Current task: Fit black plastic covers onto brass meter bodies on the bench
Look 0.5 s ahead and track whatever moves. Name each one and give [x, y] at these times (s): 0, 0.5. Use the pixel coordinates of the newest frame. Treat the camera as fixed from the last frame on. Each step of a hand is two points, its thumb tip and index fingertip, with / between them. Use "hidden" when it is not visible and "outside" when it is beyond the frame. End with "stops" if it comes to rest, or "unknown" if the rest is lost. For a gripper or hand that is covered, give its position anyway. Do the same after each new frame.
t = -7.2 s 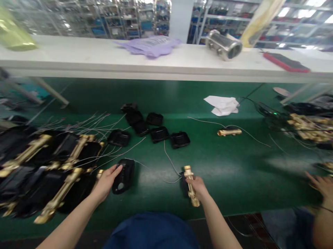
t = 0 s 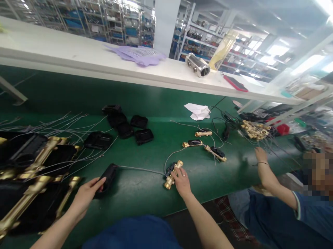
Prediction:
brass meter body with wires: [173, 175] [165, 165]
left hand: [107, 177]/[105, 181] [97, 183]/[97, 190]
right hand: [176, 176]/[170, 172] [169, 160]/[166, 160]

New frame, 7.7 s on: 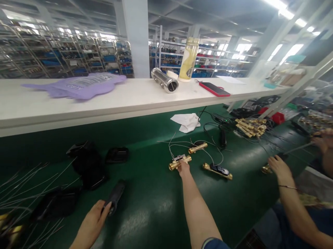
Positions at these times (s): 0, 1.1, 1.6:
brass meter body with wires: [180, 163] outside outside
right hand: [179, 158]/[178, 159] outside [96, 231]/[109, 225]

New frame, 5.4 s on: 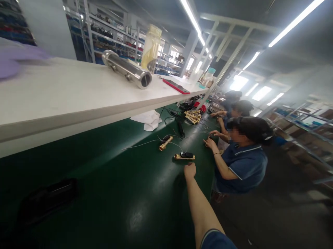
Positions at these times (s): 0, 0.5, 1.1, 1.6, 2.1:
brass meter body with wires: [184, 157] [180, 160] outside outside outside
right hand: [186, 163]/[187, 159] [186, 166]/[183, 160] [148, 247]/[154, 243] outside outside

